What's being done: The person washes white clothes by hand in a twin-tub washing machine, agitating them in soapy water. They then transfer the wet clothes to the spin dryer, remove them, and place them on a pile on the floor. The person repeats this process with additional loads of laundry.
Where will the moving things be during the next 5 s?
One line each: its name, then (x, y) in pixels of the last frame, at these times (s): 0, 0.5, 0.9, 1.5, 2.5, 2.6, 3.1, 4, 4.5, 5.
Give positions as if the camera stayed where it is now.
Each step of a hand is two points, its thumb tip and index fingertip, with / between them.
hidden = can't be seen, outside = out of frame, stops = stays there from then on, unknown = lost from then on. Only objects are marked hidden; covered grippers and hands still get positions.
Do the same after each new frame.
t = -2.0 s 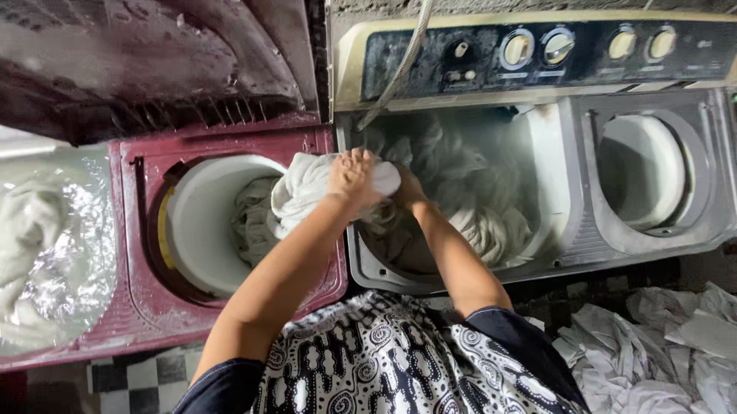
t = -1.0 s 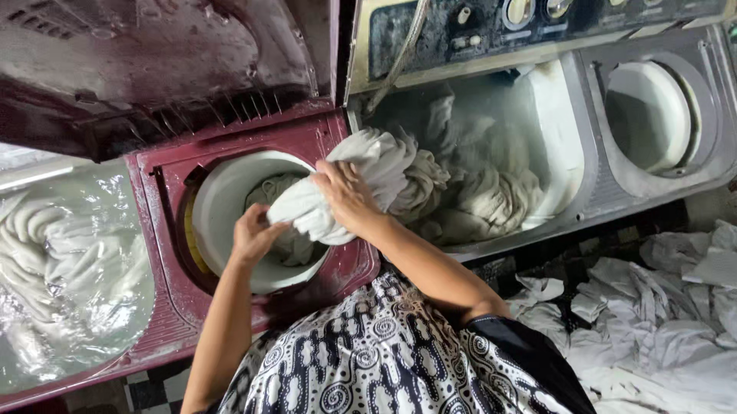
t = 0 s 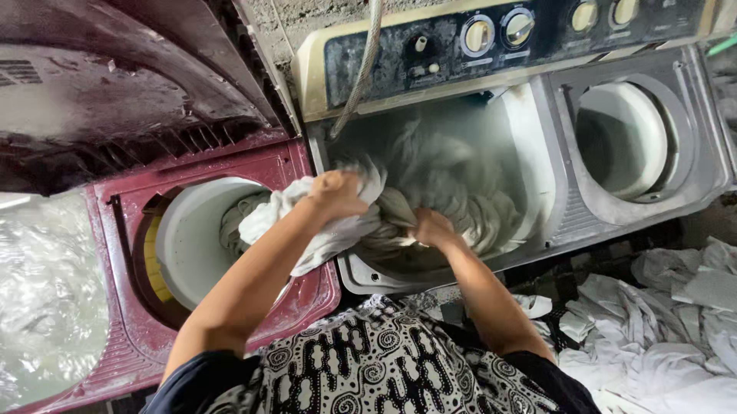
wet white towel: (320, 219) (320, 212) (228, 243) (236, 219) (170, 247) (188, 243) (231, 236) (231, 227) (103, 272) (246, 221)
left hand: (359, 204)/(351, 190) (326, 242)/(318, 218) (239, 259)/(235, 239) (177, 263)/(167, 252) (166, 238)/(147, 234) (168, 251)/(145, 243) (249, 254)/(242, 240) (316, 240)/(310, 241) (98, 292)/(87, 298) (209, 250)/(203, 252)
right hand: (405, 232)/(415, 220) (360, 233)/(369, 168) (306, 205)/(299, 184) (207, 253)/(198, 235) (244, 206)/(262, 201) (204, 229)/(222, 222) (303, 197)/(304, 193) (327, 225)/(326, 201) (224, 232)/(223, 207) (284, 191)/(295, 157)

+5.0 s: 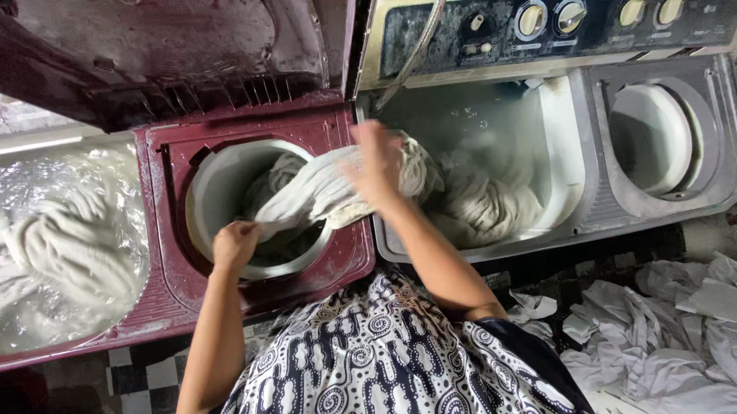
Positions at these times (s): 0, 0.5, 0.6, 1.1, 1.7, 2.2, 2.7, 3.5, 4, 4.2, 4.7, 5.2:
wet white towel: (322, 187) (336, 186) (346, 180) (378, 185) (284, 205) (284, 205) (284, 205) (284, 205) (284, 205) (284, 205) (284, 205) hidden
wet cream towel: (409, 175) (404, 185) (424, 190) (438, 172) (398, 168) (377, 172) (326, 183) (328, 148) (324, 169) (322, 165) (253, 180) (253, 180)
twisted grey-white laundry: hidden hidden hidden hidden (502, 179) (454, 189) (435, 195) (319, 196) (395, 176) (395, 184) (364, 196) (330, 187)
left hand: (261, 218)/(253, 219) (400, 180)/(389, 156) (423, 199)/(410, 168) (437, 212)/(431, 180) (325, 185)/(323, 170) (375, 198)/(363, 160) (414, 204)/(412, 191) (248, 197)/(238, 196) (395, 194)/(380, 152) (375, 193)/(362, 172) (313, 198)/(303, 186) (243, 204)/(227, 197)
right hand: (344, 163)/(359, 129) (424, 177)/(428, 171) (439, 194)/(445, 186) (441, 177)/(448, 162) (340, 175)/(342, 147) (426, 196)/(430, 168) (429, 211)/(433, 200) (361, 160)/(361, 129) (408, 160)/(400, 177) (423, 179)/(416, 193) (425, 178)/(414, 193) (300, 205)/(317, 216)

